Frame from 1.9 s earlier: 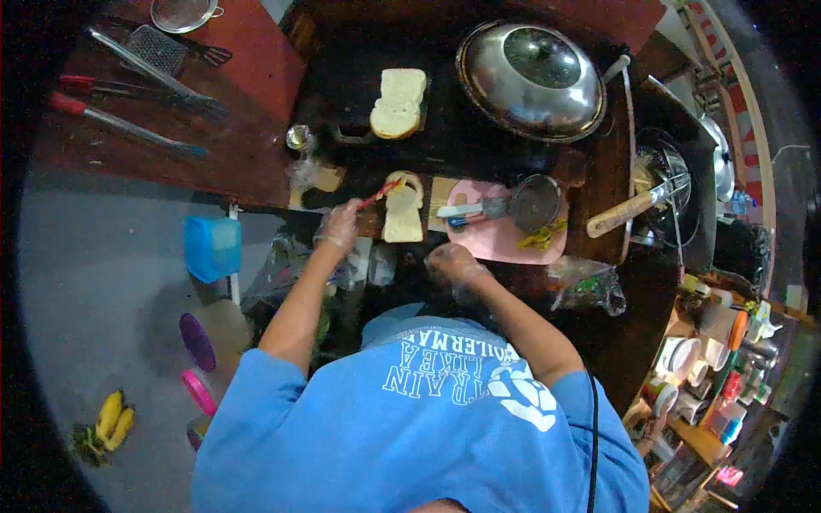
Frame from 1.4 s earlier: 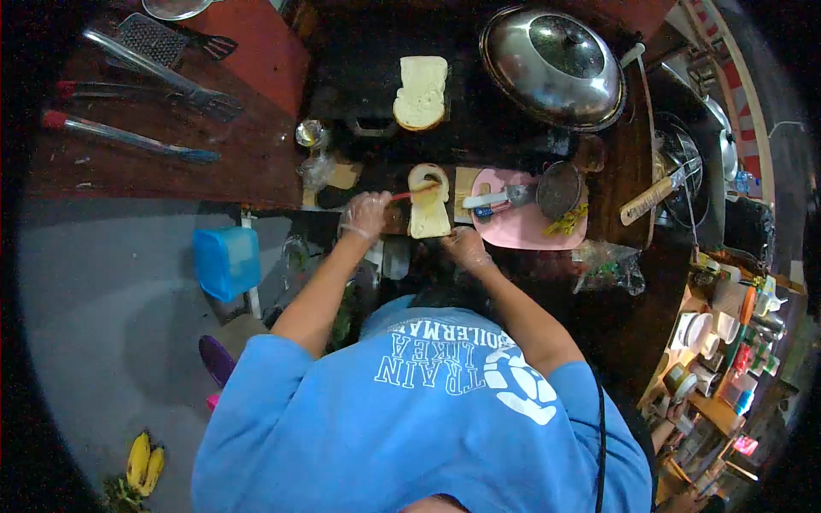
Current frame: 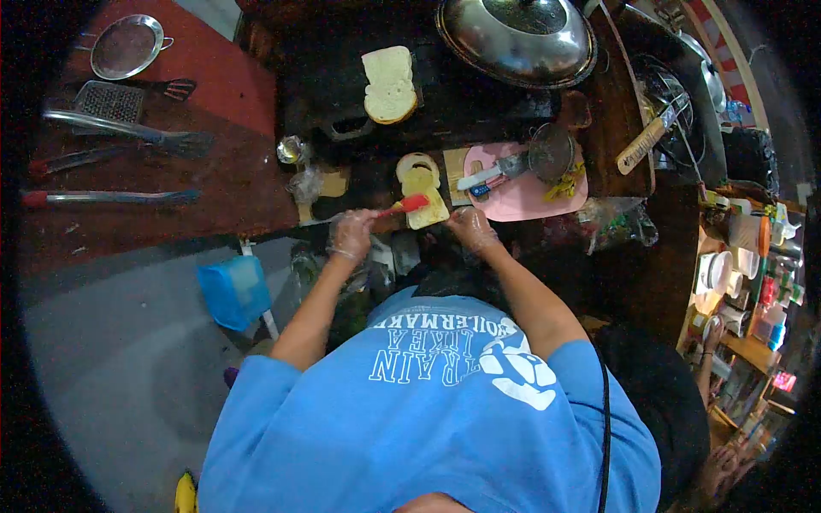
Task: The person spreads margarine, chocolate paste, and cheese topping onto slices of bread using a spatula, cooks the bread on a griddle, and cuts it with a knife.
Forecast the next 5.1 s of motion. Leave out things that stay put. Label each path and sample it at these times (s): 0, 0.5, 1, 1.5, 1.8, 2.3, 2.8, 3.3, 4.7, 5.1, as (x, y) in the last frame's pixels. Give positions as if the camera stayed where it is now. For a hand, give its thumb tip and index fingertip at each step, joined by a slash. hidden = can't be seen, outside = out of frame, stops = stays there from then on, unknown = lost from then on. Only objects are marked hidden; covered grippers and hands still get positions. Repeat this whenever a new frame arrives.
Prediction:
red silicone spatula: (398, 208) (402, 214) (407, 221) (394, 176) (380, 172) (399, 163) (403, 166) (413, 183) (476, 216) (520, 236)
left hand: (365, 218)/(371, 214) (376, 231)/(380, 225) (382, 231)/(385, 229) (369, 191)/(374, 185) (360, 189)/(364, 182) (377, 182)/(379, 180) (372, 181)/(373, 180) (383, 191)/(386, 190) (376, 146)/(366, 127) (395, 116)/(390, 111)
right hand: (448, 223)/(453, 220) (446, 221)/(452, 220) (448, 221)/(452, 222) (448, 225)/(454, 223) (441, 224)/(452, 221) (440, 227)/(451, 224) (440, 228)/(450, 225) (440, 228)/(449, 226) (466, 210)/(457, 220) (514, 229)/(503, 240)

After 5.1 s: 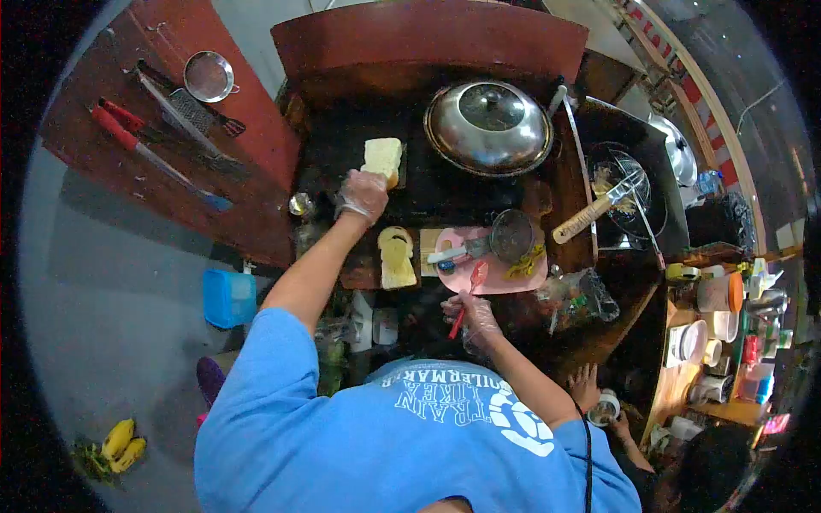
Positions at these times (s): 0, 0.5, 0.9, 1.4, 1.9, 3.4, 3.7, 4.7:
red silicone spatula: (468, 298) (471, 300) (461, 282) (456, 267) (461, 266) (484, 277) (490, 279) (461, 277)
plain white bread slice: (381, 162) (358, 271) (357, 263) stops
red-handled metal tongs: (159, 151) (159, 151) (159, 151) (159, 151) (147, 142) (392, 342) (400, 345) (401, 316)
left hand: (380, 190)/(377, 186) (354, 251)/(353, 239) (306, 231)/(302, 219) (177, 147)/(183, 130) (133, 137)/(132, 137) (396, 351)/(397, 350) (403, 355)/(404, 352) (402, 322)/(402, 317)
right hand: (463, 290)/(453, 300) (468, 291)/(457, 301) (452, 279)/(446, 284) (447, 265)/(441, 275) (449, 265)/(444, 270) (477, 278)/(476, 290) (480, 280)/(481, 291) (456, 282)/(454, 295)

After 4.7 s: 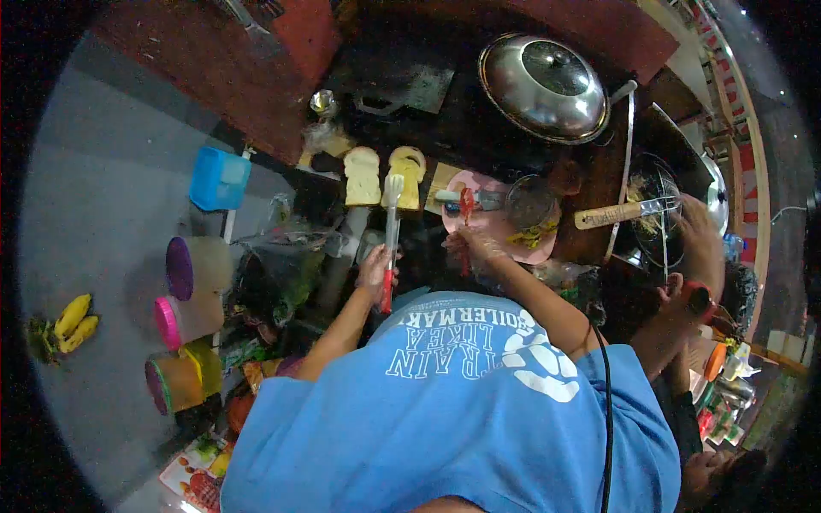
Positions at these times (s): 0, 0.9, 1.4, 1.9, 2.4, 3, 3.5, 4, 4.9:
red silicone spatula: (466, 224) (474, 235) (464, 224) (452, 206) (448, 201) (449, 163) (466, 151) (396, 159) (444, 164)
thick bread sandwich with yellow margarine: (404, 178) (383, 36) (408, 42) stops
red-handled metal tongs: (390, 244) (351, 78) (362, 58) (285, 71) outside (174, 18) stops
left hand: (389, 250)/(391, 246) (355, 78)/(357, 79) (364, 67)/(360, 65) (260, 88)/(257, 81) outside (214, 38)/(224, 11) (444, 168)/(445, 176) (380, 176)/(383, 184) (411, 178)/(418, 172)
right hand: (459, 227)/(451, 240) (464, 229)/(452, 236) (454, 217)/(442, 224) (448, 199)/(431, 205) (440, 201)/(433, 207) (443, 158)/(425, 161) (486, 167)/(475, 168) (567, 185)/(563, 190) (569, 200)/(570, 204)

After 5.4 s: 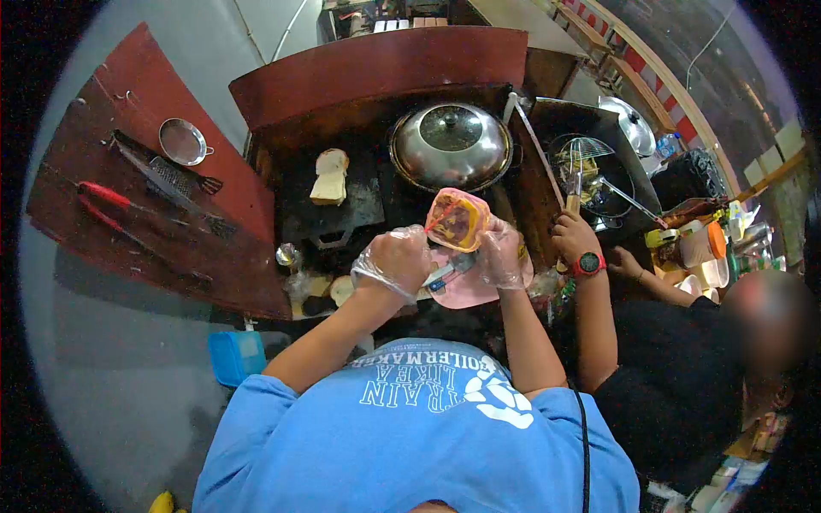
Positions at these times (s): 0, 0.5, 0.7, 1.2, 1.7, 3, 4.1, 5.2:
red silicone spatula: (430, 251) (456, 235) (457, 241) (433, 248) (412, 244) (365, 205) (316, 175) (324, 182)
pink plastic margarine tub: (458, 219) (475, 226) (469, 227) (442, 232) (448, 232) (490, 224) (483, 255) (439, 277)
left hand: (423, 240)/(417, 243) (435, 252)/(430, 250) (433, 258)/(433, 254) (407, 265)/(415, 270) (388, 254)/(391, 262) (351, 235)/(359, 234) (295, 185)/(299, 181) (302, 197)/(305, 194)
right hand: (479, 233)/(476, 224) (524, 215)/(497, 195) (518, 210)/(466, 188) (479, 207)/(438, 196) (479, 212)/(449, 206) (523, 216)/(495, 203) (512, 240)/(488, 229) (460, 257)/(440, 256)

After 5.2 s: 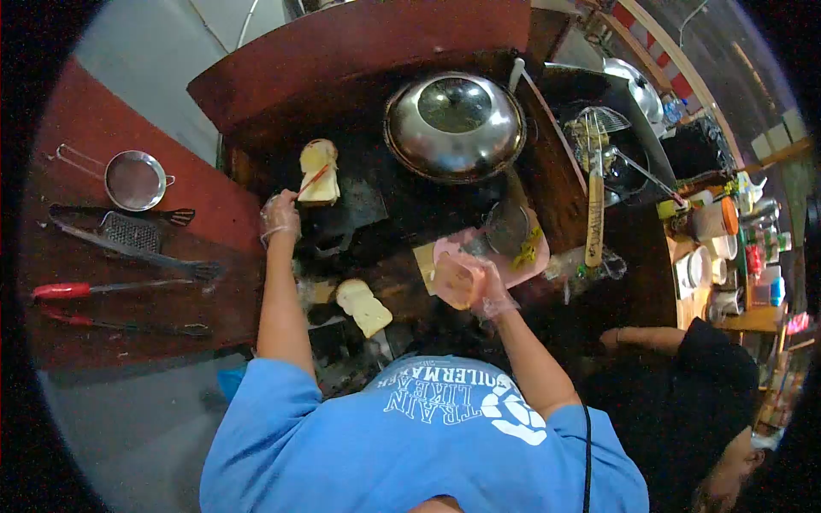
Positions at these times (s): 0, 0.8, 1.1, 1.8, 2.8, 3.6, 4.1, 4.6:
red silicone spatula: (312, 182) (294, 186) (306, 206) (307, 179) (295, 174) (288, 196) (313, 216) (312, 205)
pink plastic margarine tub: (458, 280) (456, 259) (463, 267) (466, 277) (460, 250) (466, 243) (458, 241) (450, 248)
left hand: (289, 204)/(292, 200) (275, 212)/(278, 204) (282, 221)/(286, 215) (285, 195)/(289, 192) (278, 194)/(279, 194) (282, 225)/(283, 222) (309, 236)/(310, 234) (312, 232)/(310, 235)
right hand: (480, 258)/(457, 256) (474, 240)/(452, 237) (488, 249)/(464, 245) (492, 258)/(467, 253) (480, 227)/(457, 228) (482, 217)/(455, 224) (468, 212)/(443, 225) (458, 219)/(436, 232)

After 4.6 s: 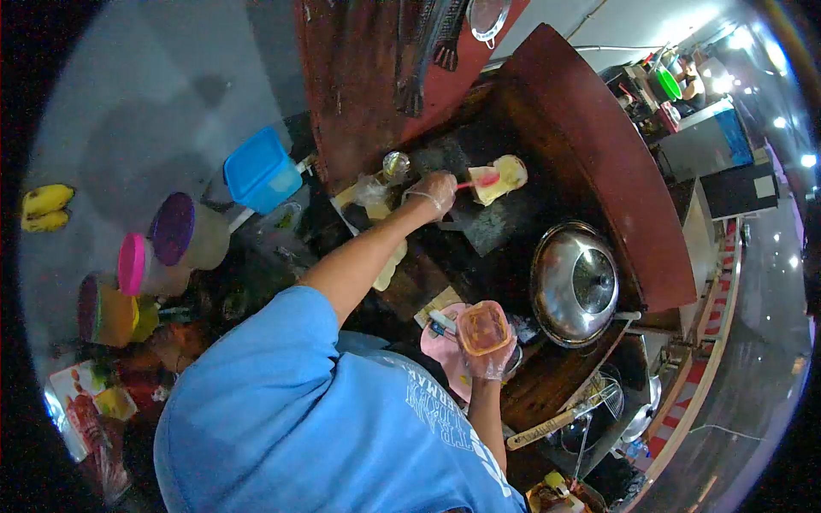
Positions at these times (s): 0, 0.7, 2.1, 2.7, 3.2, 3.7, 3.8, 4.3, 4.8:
red silicone spatula: (472, 183) (467, 168) (478, 290) (457, 315) (486, 320) (471, 182) (478, 198) (505, 172) (507, 177)
pink plastic margarine tub: (484, 328) (494, 341) (481, 308) (488, 305) (505, 306) (508, 336) (513, 341) (505, 344) (483, 338)
left hand: (446, 191)/(442, 188) (448, 178)/(443, 181) (456, 276)/(462, 272) (441, 309)/(441, 303) (465, 310)/(460, 320) (449, 186)/(449, 184) (458, 190)/(458, 187) (491, 177)/(492, 173) (490, 183)/(488, 180)
right hand: (512, 326)/(492, 311) (513, 339)/(500, 319) (510, 307)/(491, 291) (527, 307)/(510, 281) (535, 317)/(522, 289) (531, 349)/(526, 326) (534, 354)/(529, 331) (526, 359)/(519, 336) (508, 349)/(497, 329)

